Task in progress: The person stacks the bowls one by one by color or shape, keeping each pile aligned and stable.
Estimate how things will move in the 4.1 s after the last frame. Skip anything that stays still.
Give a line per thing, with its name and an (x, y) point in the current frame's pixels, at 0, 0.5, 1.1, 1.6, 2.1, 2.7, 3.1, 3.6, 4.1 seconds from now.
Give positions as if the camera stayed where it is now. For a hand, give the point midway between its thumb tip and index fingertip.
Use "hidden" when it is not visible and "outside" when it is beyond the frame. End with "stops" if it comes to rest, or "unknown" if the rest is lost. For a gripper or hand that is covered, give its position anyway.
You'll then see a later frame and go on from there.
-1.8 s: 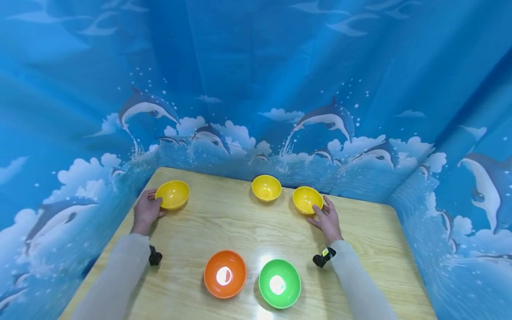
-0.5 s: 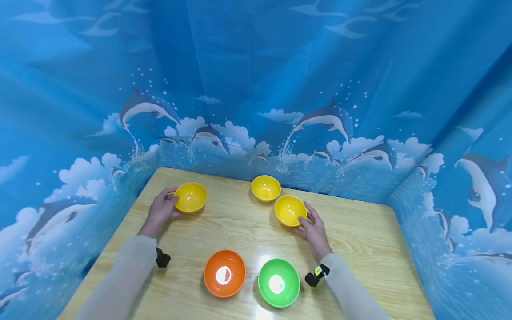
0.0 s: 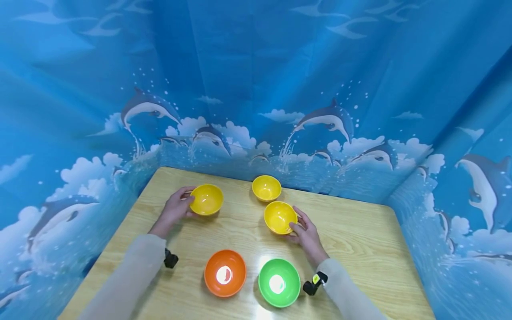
yellow bowl: (206, 200) (218, 203) (233, 210) (241, 216) (248, 220) (256, 232) stops
yellow bowl: (281, 218) (271, 226) (263, 234) (260, 237) (258, 241) (257, 250) stops
left hand: (193, 192) (206, 193) (222, 198) (232, 202) (240, 206) (250, 216) stops
right hand: (291, 215) (281, 220) (272, 226) (269, 229) stops

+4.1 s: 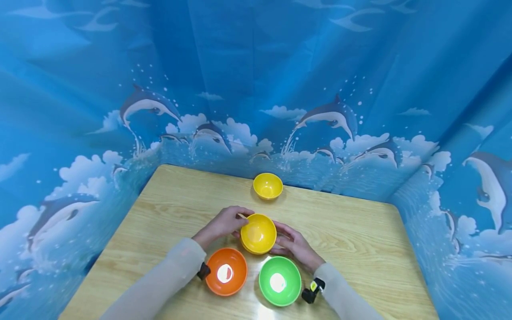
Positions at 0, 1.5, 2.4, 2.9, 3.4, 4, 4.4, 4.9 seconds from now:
right hand: (272, 230) (275, 228) (290, 203) (288, 193) (282, 191) (277, 190) stops

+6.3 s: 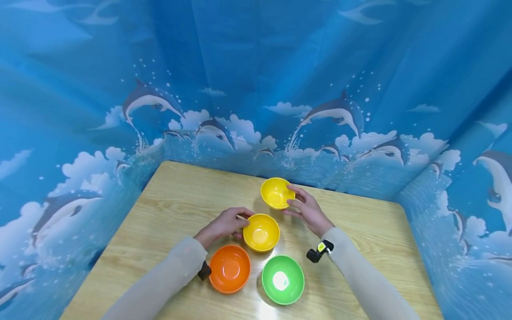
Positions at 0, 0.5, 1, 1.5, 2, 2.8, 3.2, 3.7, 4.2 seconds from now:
yellow bowl: (261, 232) (261, 232) (261, 234) (260, 238) (258, 244) (260, 249) stops
yellow bowl: (278, 193) (278, 200) (273, 210) (268, 219) (266, 225) (262, 230) stops
right hand: (287, 193) (288, 200) (283, 209) (277, 215) (276, 220) (274, 225) stops

